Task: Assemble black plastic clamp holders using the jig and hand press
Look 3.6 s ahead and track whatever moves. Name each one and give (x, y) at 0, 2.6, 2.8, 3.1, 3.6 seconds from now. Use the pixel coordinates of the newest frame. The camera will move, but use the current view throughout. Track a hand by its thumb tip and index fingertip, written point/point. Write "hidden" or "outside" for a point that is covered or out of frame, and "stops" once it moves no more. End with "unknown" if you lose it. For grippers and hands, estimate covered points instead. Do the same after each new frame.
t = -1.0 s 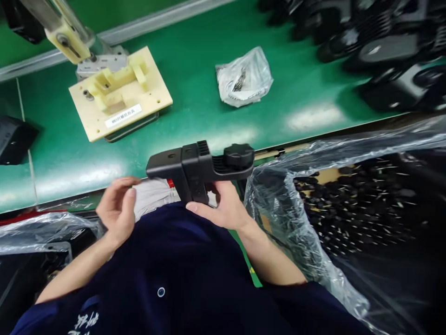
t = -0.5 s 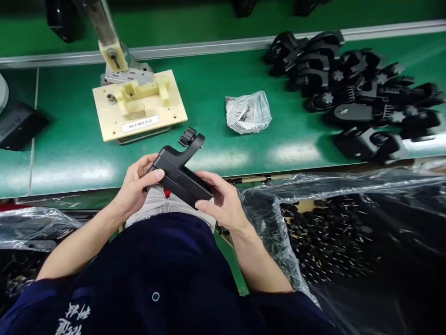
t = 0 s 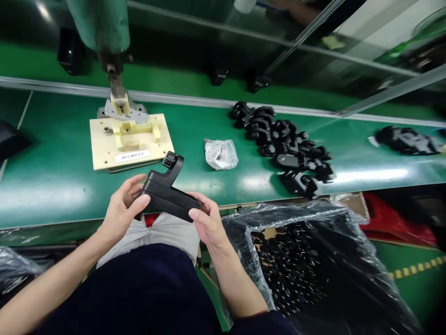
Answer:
black plastic clamp body: (70, 51) hidden (92, 203) (136, 222) (155, 226)
right hand: (189, 210)/(186, 193) (235, 186)/(240, 178) (164, 230)/(177, 183) (154, 243)/(156, 212) (173, 249)/(172, 218)

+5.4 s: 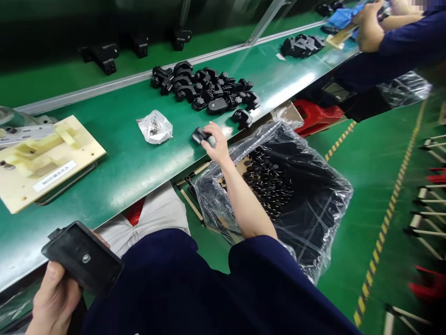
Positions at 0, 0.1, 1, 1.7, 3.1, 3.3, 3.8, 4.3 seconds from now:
black plastic clamp body: (84, 258) (85, 257) (99, 254) (102, 289) (82, 281) (117, 267) (125, 259) (115, 249)
black clamp arm with knob: (203, 137) (197, 140) (129, 231) (120, 253) (130, 226) (131, 223) (142, 221) (141, 219)
right hand: (204, 140)/(203, 130) (200, 145)/(195, 137) (121, 242)/(132, 239) (129, 246)/(134, 251) (120, 228)/(124, 233) (120, 225)/(119, 233) (133, 251)/(128, 234) (125, 232)/(121, 222)

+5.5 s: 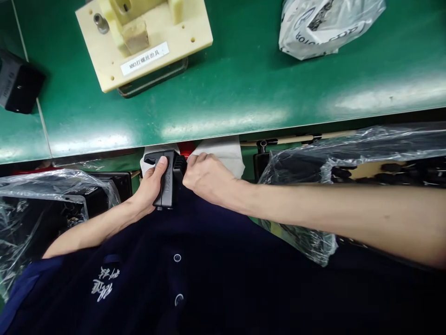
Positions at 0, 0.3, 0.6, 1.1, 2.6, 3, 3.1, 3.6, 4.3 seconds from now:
black plastic clamp body: (164, 179) (164, 184) (160, 170) hidden hidden (165, 198) (166, 197) (164, 183) outside
black clamp arm with knob: (180, 168) (183, 185) (184, 177) (175, 176) (178, 189) (180, 184) (183, 184) (195, 170) outside
left hand: (167, 150)/(174, 166) (167, 157)/(172, 170) (162, 155)/(166, 161) unknown
right hand: (201, 167)/(197, 168) (199, 188)/(200, 192) (185, 186)/(192, 182) (190, 175)/(197, 185) (186, 196)/(182, 156) (180, 193)/(175, 163) (176, 189)/(174, 162) (180, 184)/(178, 163) unknown

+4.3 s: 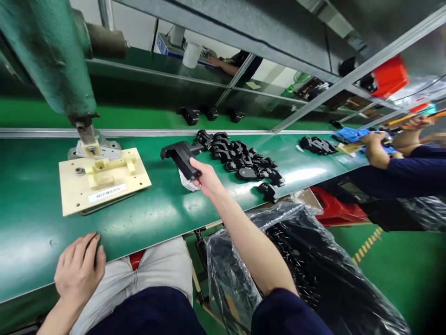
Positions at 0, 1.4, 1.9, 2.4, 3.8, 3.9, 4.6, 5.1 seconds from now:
black plastic clamp body: (183, 159) (167, 112) stops
black plastic clamp body: hidden outside outside (45, 275) (104, 274) (106, 275) (102, 290) (97, 279)
black clamp arm with knob: (195, 149) (175, 111) stops
black clamp arm with knob: hidden hidden hidden hidden (141, 257) (135, 260) (122, 265) (125, 272)
left hand: (100, 244)/(102, 232) outside outside (38, 269)/(56, 245) (111, 259)/(109, 258) (113, 262)/(109, 260) (110, 259)/(108, 275) (106, 277)/(100, 268)
right hand: (187, 152)/(191, 167) (208, 194)/(204, 196) (214, 200)/(209, 198) (219, 190)/(218, 184) (127, 273)/(146, 276) (125, 276)/(136, 278) (142, 261)/(144, 270) (124, 281)/(125, 272)

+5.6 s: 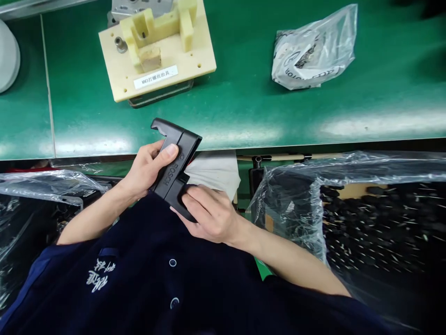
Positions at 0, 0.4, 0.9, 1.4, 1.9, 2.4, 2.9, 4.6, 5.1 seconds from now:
black plastic clamp body: (172, 163) (168, 161) (165, 140) (229, 89) (275, 58) outside outside stops
black clamp arm with knob: (183, 198) (202, 159) (202, 108) (195, 122) (260, 11) outside hidden hidden hidden
left hand: (180, 143)/(174, 161) (178, 150)/(173, 160) (168, 129)/(168, 127) (144, 143)/(144, 137) (131, 140)/(130, 131) (134, 137)/(132, 129) (133, 135)/(131, 126) outside unknown
right hand: (175, 201)/(184, 196) (182, 171)/(190, 159) (175, 168)/(175, 142) (259, 99)/(256, 99) (293, 41)/outside outside outside (227, 35)/(236, 16) outside

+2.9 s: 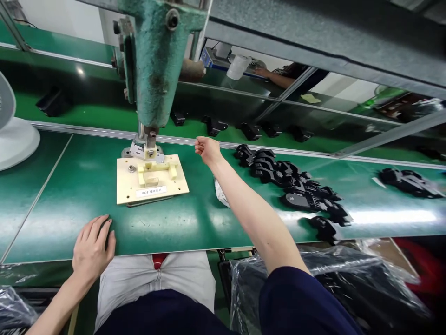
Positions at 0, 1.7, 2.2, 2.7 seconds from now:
black plastic clamp body: (52, 101) (77, 104) hidden hidden
left hand: (111, 228)/(113, 220) (82, 107)/(64, 104) unknown
right hand: (198, 139)/(196, 138) (187, 172)/(190, 163) (230, 178)/(230, 169) (289, 193)/(295, 196)

